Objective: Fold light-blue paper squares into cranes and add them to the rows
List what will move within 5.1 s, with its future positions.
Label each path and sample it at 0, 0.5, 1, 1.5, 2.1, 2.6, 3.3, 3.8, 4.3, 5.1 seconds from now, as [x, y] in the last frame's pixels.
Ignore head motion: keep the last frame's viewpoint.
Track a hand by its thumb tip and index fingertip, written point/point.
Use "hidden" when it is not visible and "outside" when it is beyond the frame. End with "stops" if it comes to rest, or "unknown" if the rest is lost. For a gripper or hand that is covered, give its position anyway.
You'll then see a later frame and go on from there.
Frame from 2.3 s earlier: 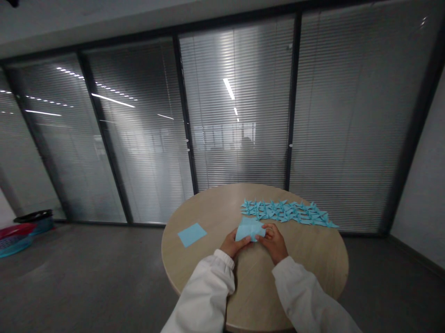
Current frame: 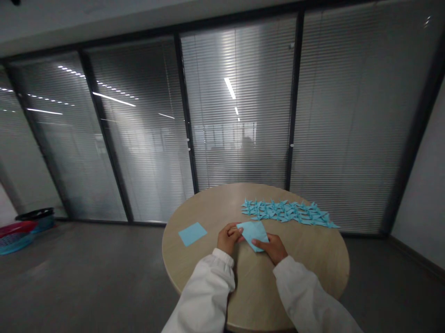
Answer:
light-blue origami paper with creases: [254, 233] [255, 233] [254, 234] [253, 233] [254, 233] [256, 234] [255, 232] [257, 231] [254, 232] [251, 242]
left hand: [244, 230]/[241, 225] [242, 229]/[242, 227] [240, 227]/[242, 227] [238, 228]/[238, 228] [246, 233]/[247, 237] [251, 236]/[246, 244] [255, 242]/[253, 249] [258, 246]/[258, 256] [253, 238]/[254, 236] [245, 230]/[246, 236]
right hand: [254, 241]/[253, 239] [254, 241]/[254, 240] [255, 242]/[254, 240] [253, 242]/[253, 241] [254, 242]/[253, 239] [254, 242]/[253, 240] [256, 240]/[255, 239] [256, 239]/[256, 239] [255, 240]/[253, 237] [259, 234]/[257, 228]

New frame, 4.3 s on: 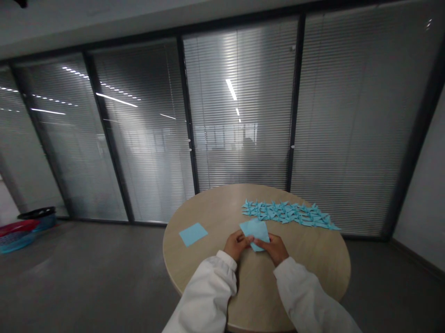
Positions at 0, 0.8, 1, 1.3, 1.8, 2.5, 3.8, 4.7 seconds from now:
light-blue origami paper with creases: [255, 232] [252, 242] [249, 244] [247, 244] [245, 243] [247, 247] [249, 253] [249, 258]
left hand: [254, 238]/[255, 237] [246, 231]/[247, 237] [243, 229]/[244, 238] [241, 228]/[243, 235] [245, 232]/[244, 231] [249, 236]/[246, 230] [250, 234]/[250, 236] [244, 228]/[246, 235]
right hand: [256, 240]/[254, 238] [260, 234]/[257, 229] [258, 238]/[253, 231] [256, 243]/[248, 237] [256, 245]/[248, 236] [251, 244]/[253, 247] [249, 249]/[250, 252] [247, 254]/[252, 258]

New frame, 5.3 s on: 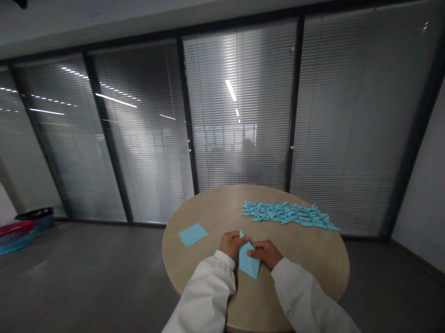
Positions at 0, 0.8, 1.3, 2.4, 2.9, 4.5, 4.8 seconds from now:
light-blue origami paper with creases: [249, 258] [249, 259] [248, 257] [245, 248] [245, 248] [253, 245] [254, 246]
left hand: [250, 238]/[249, 242] [253, 244]/[248, 242] [252, 242]/[248, 240] [248, 236]/[245, 235] [243, 230]/[244, 235] [247, 240]/[249, 229] [249, 241]/[251, 230]
right hand: [248, 253]/[249, 256] [251, 246]/[253, 257] [251, 246]/[259, 257] [252, 244]/[255, 255] [254, 243]/[256, 254] unknown

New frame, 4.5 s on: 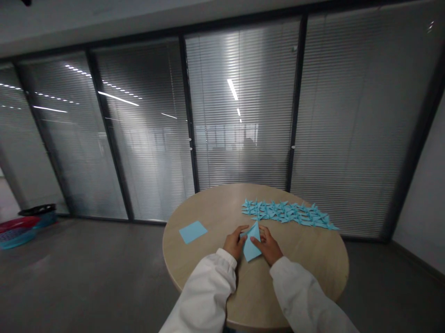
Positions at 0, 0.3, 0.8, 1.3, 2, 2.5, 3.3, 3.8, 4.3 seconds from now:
left hand: [247, 238]/[249, 227] [248, 239]/[250, 228] [245, 231]/[243, 231] [238, 224]/[241, 231] [249, 234]/[246, 219] [247, 235]/[243, 227] [247, 237]/[238, 223] [250, 241]/[246, 241] [247, 236]/[246, 234]

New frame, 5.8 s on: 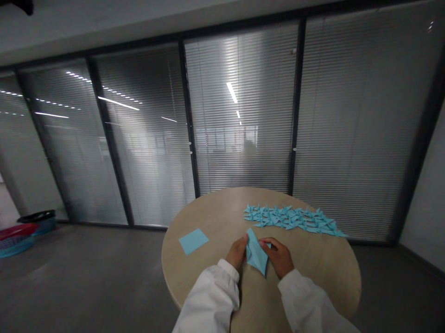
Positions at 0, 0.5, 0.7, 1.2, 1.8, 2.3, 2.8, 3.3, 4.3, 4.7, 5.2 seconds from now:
light-blue origami paper with creases: [257, 253] [256, 250] [257, 250] [257, 255] [252, 261] [257, 273] [257, 274] [258, 250] [258, 249] [259, 247] [256, 250]
left hand: [248, 235]/[255, 243] [245, 233]/[253, 239] [247, 235]/[254, 240] [253, 243]/[255, 248] [252, 243]/[252, 251] [260, 251]/[257, 261] [262, 257]/[257, 265] [253, 243]/[251, 249] [261, 253]/[254, 234] [255, 250]/[254, 236] [251, 246]/[252, 238]
right hand: [262, 242]/[260, 242] [263, 242]/[261, 241] [263, 242]/[261, 241] [262, 244]/[260, 244] [257, 249]/[254, 249] [258, 246]/[257, 250] [260, 245]/[259, 250] [271, 237]/[269, 237] [265, 239]/[265, 239] [269, 237]/[266, 236] [264, 241]/[263, 238]

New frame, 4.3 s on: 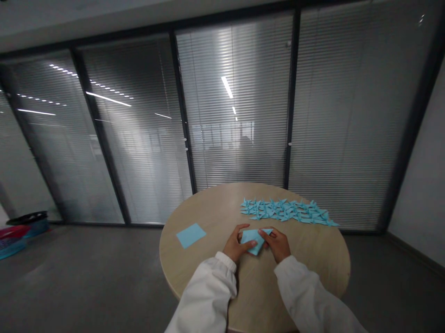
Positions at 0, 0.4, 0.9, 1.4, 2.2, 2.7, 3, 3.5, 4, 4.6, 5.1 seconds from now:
light-blue origami paper with creases: [254, 240] [255, 239] [252, 242] [249, 250] [251, 248] [251, 251] [251, 254] [248, 258] [250, 244] [247, 239] [254, 233]
left hand: [256, 244]/[249, 227] [251, 242]/[250, 229] [246, 238]/[248, 231] [248, 237]/[249, 235] [247, 232]/[251, 237] [250, 239]/[250, 239] [249, 239]/[247, 242] [247, 241]/[250, 241] [249, 235]/[246, 232] [238, 223]/[244, 225] [254, 241]/[251, 229]
right hand: [261, 231]/[260, 231] [264, 229]/[262, 228] [259, 233]/[259, 230] [253, 241]/[253, 237] [256, 239]/[257, 238] [254, 241]/[254, 239] [253, 245]/[254, 243] [250, 244]/[254, 245] [257, 235]/[258, 233] [258, 234]/[256, 234] [264, 232]/[262, 234]

